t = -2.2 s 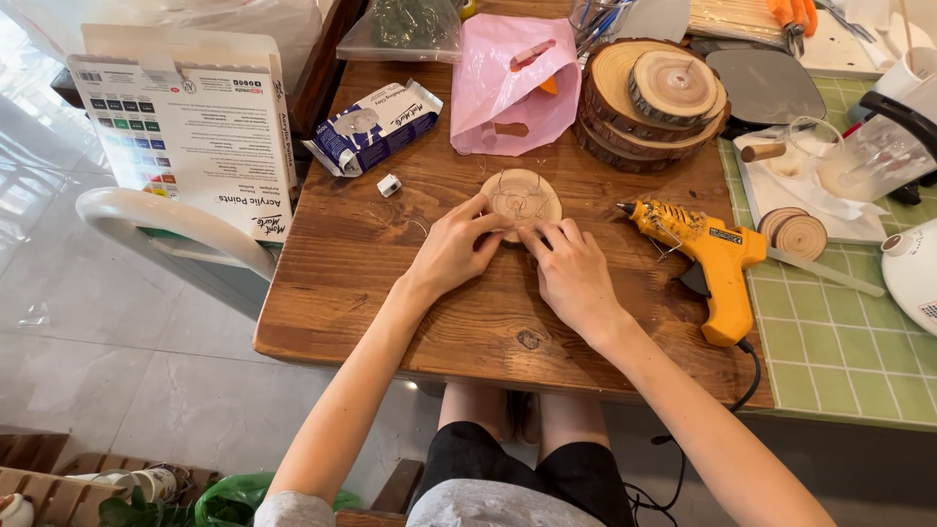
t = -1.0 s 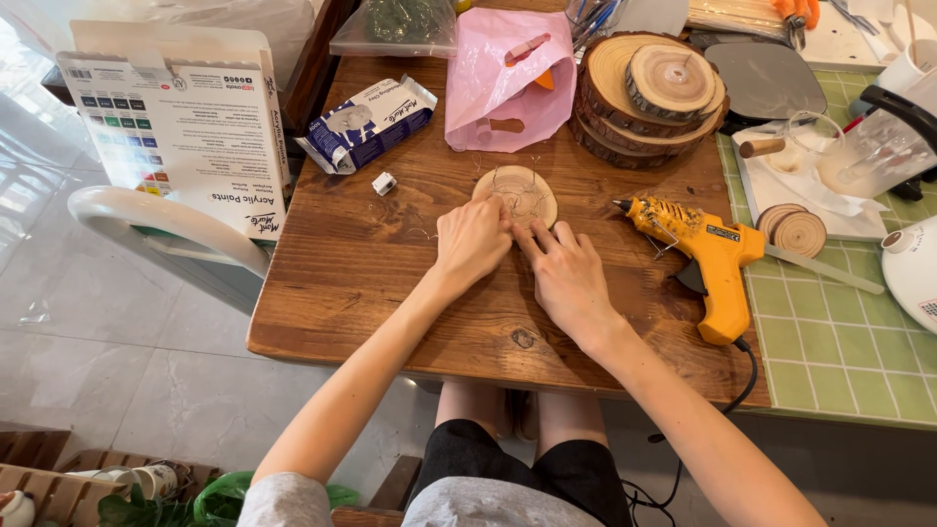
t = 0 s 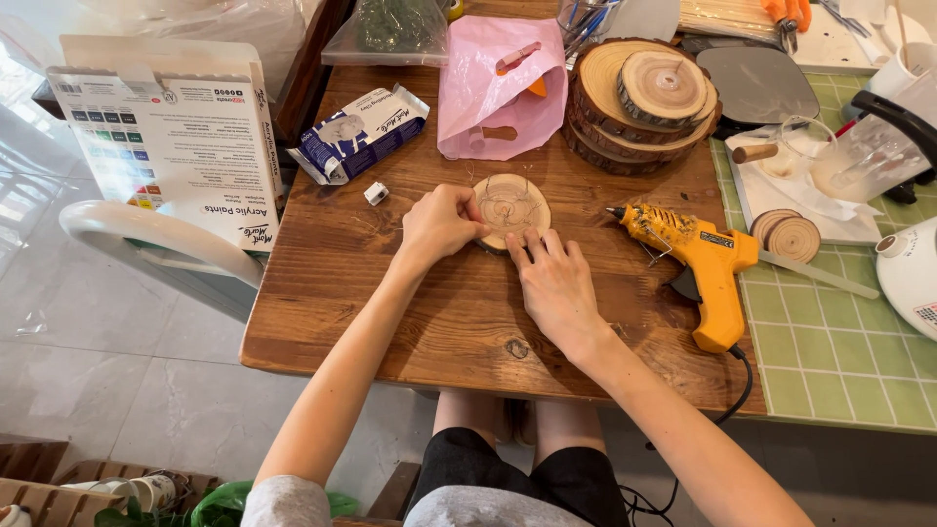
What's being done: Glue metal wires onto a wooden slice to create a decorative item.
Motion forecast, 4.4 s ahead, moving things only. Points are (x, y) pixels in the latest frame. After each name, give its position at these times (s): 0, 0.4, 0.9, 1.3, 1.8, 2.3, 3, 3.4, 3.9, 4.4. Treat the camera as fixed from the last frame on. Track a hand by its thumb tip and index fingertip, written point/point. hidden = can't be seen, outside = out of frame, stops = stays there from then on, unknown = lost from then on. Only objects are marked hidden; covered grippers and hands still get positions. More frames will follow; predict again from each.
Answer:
yellow hot glue gun: (706, 255) (706, 255) (706, 255) (706, 255) (706, 255) (706, 254) (678, 235) (645, 235) (640, 235) (638, 235)
left hand: (487, 231)/(471, 227) (485, 241)/(493, 238) (474, 253)/(485, 242) (476, 254)/(487, 242) (478, 254)/(484, 243) (510, 257)/(518, 239) (522, 264)/(534, 236) stops
right hand: (541, 275)/(515, 233) (541, 278)/(515, 233) (543, 277)/(524, 229) (538, 273)/(527, 243) (751, 273)/(763, 267) (690, 297)/(703, 288) (664, 303)/(650, 246) (653, 301)/(633, 265) stops

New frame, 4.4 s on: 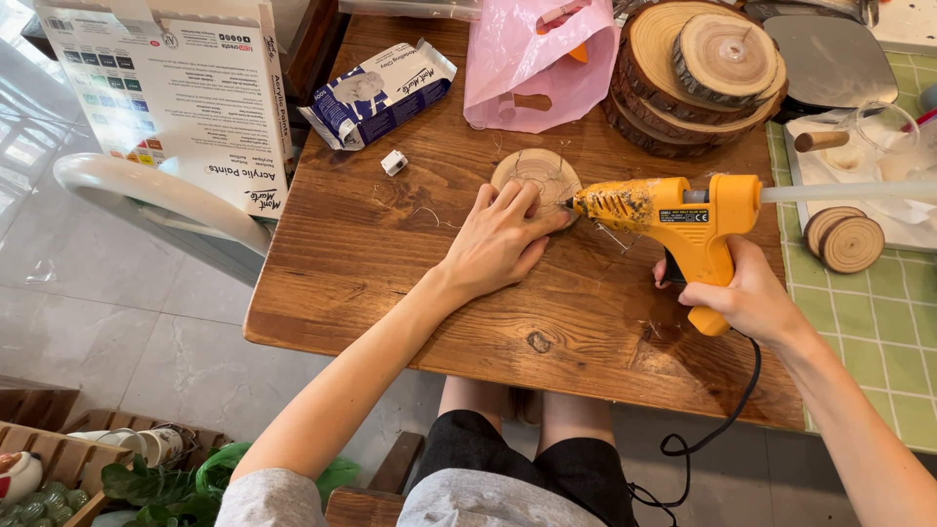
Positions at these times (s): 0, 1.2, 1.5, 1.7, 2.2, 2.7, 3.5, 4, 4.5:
yellow hot glue gun: (684, 222) (687, 223) (685, 223) (686, 223) (686, 225) (685, 227) (684, 231) (696, 233) (764, 235)
left hand: (544, 243)/(564, 217) (543, 242)/(566, 216) (543, 241)/(565, 216) (542, 241)/(566, 217) (541, 242)/(565, 216) (540, 243)/(557, 221) (507, 233)/(520, 222) (513, 232)/(523, 222) (531, 211)/(536, 194)
right hand: (687, 295)/(669, 253) (692, 294)/(675, 251) (692, 296)/(675, 253) (691, 295)/(675, 252) (693, 296)/(676, 252) (692, 298)/(672, 254) (686, 301)/(669, 256) (693, 306)/(674, 262) (748, 313)/(726, 255)

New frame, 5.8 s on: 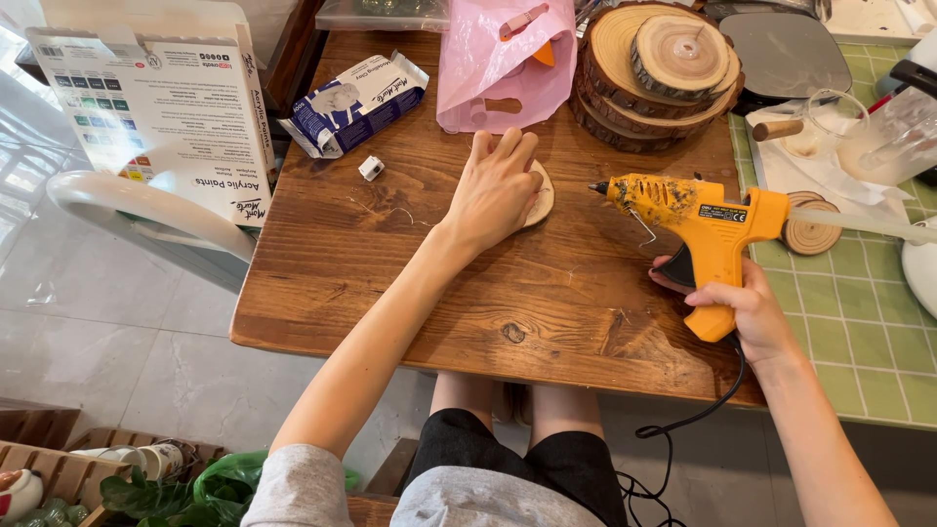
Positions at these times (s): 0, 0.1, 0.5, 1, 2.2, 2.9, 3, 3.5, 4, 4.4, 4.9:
yellow hot glue gun: (712, 225) (713, 226) (711, 223) (720, 246) stops
left hand: (533, 196)/(525, 190) (533, 196)/(523, 191) (532, 197)/(525, 189) (533, 179)/(539, 170) (535, 179)/(544, 177) (532, 182)/(512, 177) (533, 184)/(514, 176) (526, 186)/(523, 180) (537, 174)/(540, 166) (505, 230)/(506, 217) (485, 232)/(496, 222)
right hand: (699, 300)/(679, 249) (698, 300)/(679, 248) (694, 275)/(682, 247) (739, 278)/(769, 287) (534, 194)/(541, 188) (533, 200)/(539, 193) (532, 199)/(538, 190) (531, 199)/(538, 193) (528, 197)/(535, 195) (528, 193)/(536, 189) (539, 200)/(540, 188)

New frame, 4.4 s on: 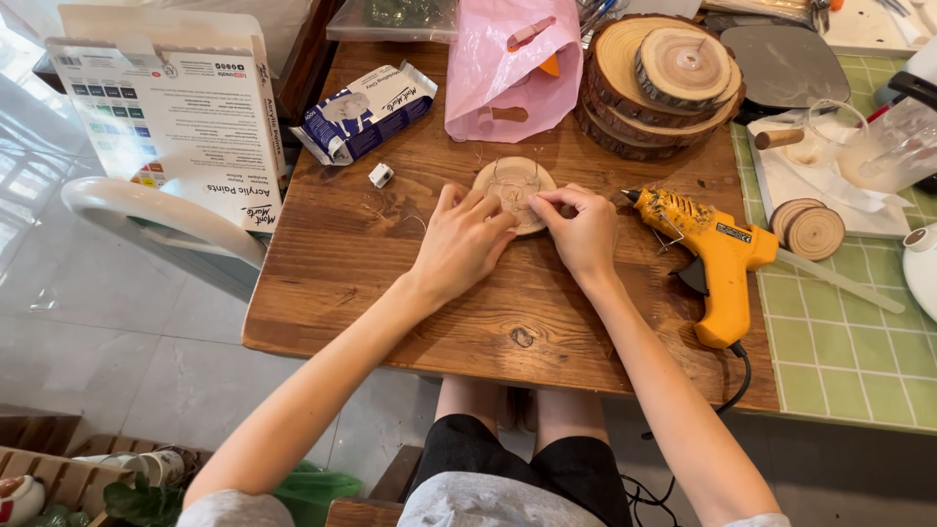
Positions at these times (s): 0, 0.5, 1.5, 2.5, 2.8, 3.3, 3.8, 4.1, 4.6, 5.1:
yellow hot glue gun: (722, 249) (722, 249) (722, 249) (722, 249) (722, 249) (722, 249) (722, 249) (722, 249) (718, 247) (754, 234)
left hand: (512, 235)/(513, 222) (492, 237)/(503, 228) (491, 236)/(505, 230) (494, 230)/(494, 223) (490, 231)/(496, 220) (488, 231)/(495, 221) (488, 231)/(496, 220) (488, 229)/(497, 219) (489, 226)/(497, 216) (490, 235)/(497, 225)
right hand: (533, 200)/(541, 196) (545, 206)/(545, 195) (538, 254)/(527, 229) (543, 257)/(529, 229) (544, 255)/(532, 224) (556, 239)/(549, 218) (557, 231)/(550, 217) (671, 264)/(707, 257) (707, 295)/(736, 276) (726, 303)/(703, 246)

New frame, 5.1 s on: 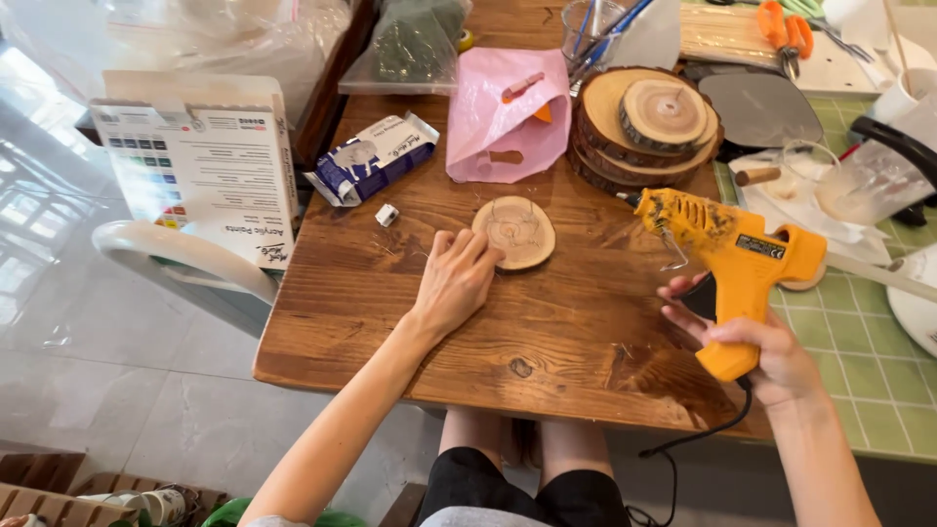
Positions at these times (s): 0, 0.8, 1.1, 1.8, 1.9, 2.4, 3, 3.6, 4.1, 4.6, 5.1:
yellow hot glue gun: (741, 261) (619, 275) (621, 278) (620, 276) (620, 275) (613, 279) (610, 276) (614, 282) (620, 276) (623, 271) (723, 265)
right hand: (718, 327)/(694, 272) (630, 336)/(611, 308) (632, 337)/(613, 307) (630, 336)/(613, 307) (630, 335)/(613, 306) (625, 335)/(607, 309) (623, 333)/(605, 309) (627, 338)/(611, 315) (631, 334)/(615, 309) (631, 332)/(614, 305) (719, 304)/(706, 291)

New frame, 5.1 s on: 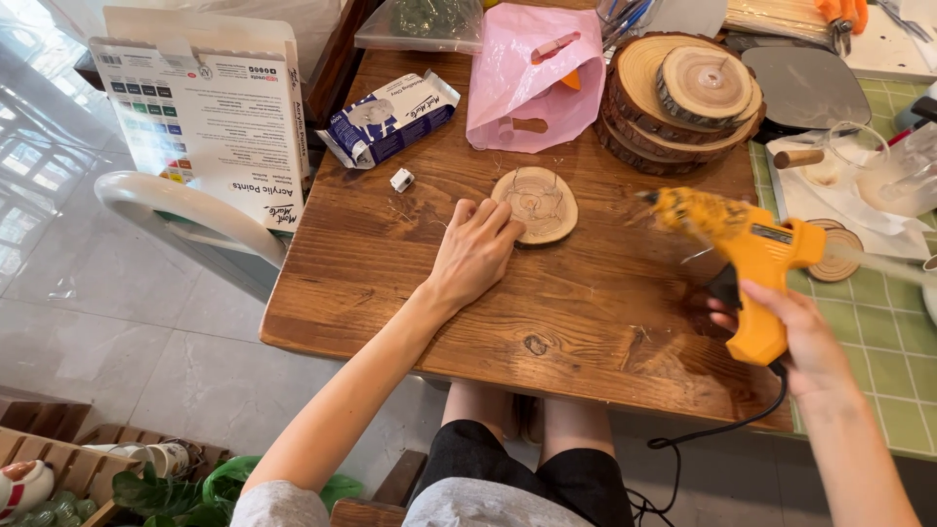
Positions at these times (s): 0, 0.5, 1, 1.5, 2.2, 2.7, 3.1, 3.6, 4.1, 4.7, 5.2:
yellow hot glue gun: (756, 252) (768, 274) stops
small wooden slice with thin wires: (534, 205) (533, 207) (533, 205) (534, 206) (532, 207) (528, 207) (554, 210) (566, 202) stops
left hand: (509, 239)/(515, 231) (509, 239)/(516, 231) (509, 239)/(515, 229) (510, 239)/(515, 229) (508, 239)/(515, 230) (467, 193)/(478, 175) (502, 212)/(509, 193) (523, 241)/(524, 206) (563, 246)/(565, 230) (570, 229)/(574, 226) (572, 235)/(574, 225)
right hand: (746, 292)/(732, 278) (771, 293)/(797, 320) (570, 258)/(566, 234) (558, 255)/(548, 234) (560, 252)/(554, 236) (563, 251)/(565, 241) (600, 230)/(602, 214) (610, 243)/(606, 215) (605, 244)/(603, 210) (608, 242)/(600, 213) (587, 225)/(600, 212)

